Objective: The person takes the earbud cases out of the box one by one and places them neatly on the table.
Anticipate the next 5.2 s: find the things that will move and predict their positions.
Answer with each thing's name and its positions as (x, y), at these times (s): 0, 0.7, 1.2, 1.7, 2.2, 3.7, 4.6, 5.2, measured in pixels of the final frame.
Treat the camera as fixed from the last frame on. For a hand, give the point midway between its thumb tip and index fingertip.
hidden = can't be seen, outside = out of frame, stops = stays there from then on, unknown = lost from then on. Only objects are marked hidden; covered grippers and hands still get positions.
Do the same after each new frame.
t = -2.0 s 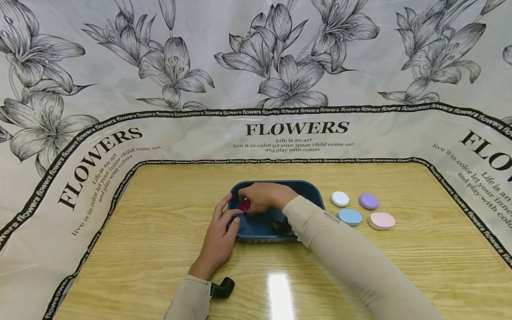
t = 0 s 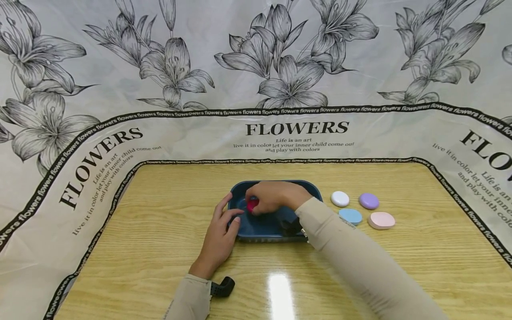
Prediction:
magenta earbud case: (253, 204) (269, 195) (287, 194) (299, 192) (312, 190) (349, 194) (380, 191) (389, 196)
right hand: (257, 207) (270, 196) (289, 194) (301, 191) (314, 190) (352, 192) (382, 189) (390, 193)

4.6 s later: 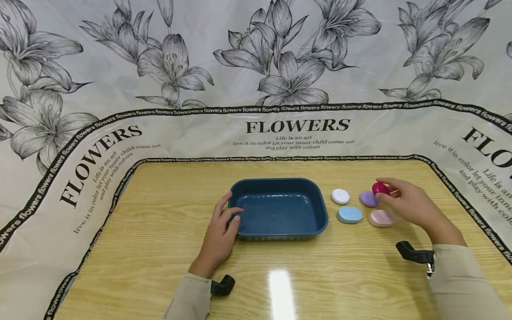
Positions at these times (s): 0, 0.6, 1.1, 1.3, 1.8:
magenta earbud case: (381, 189) (389, 194) (397, 198) stops
right hand: (382, 187) (390, 191) (398, 194) stops

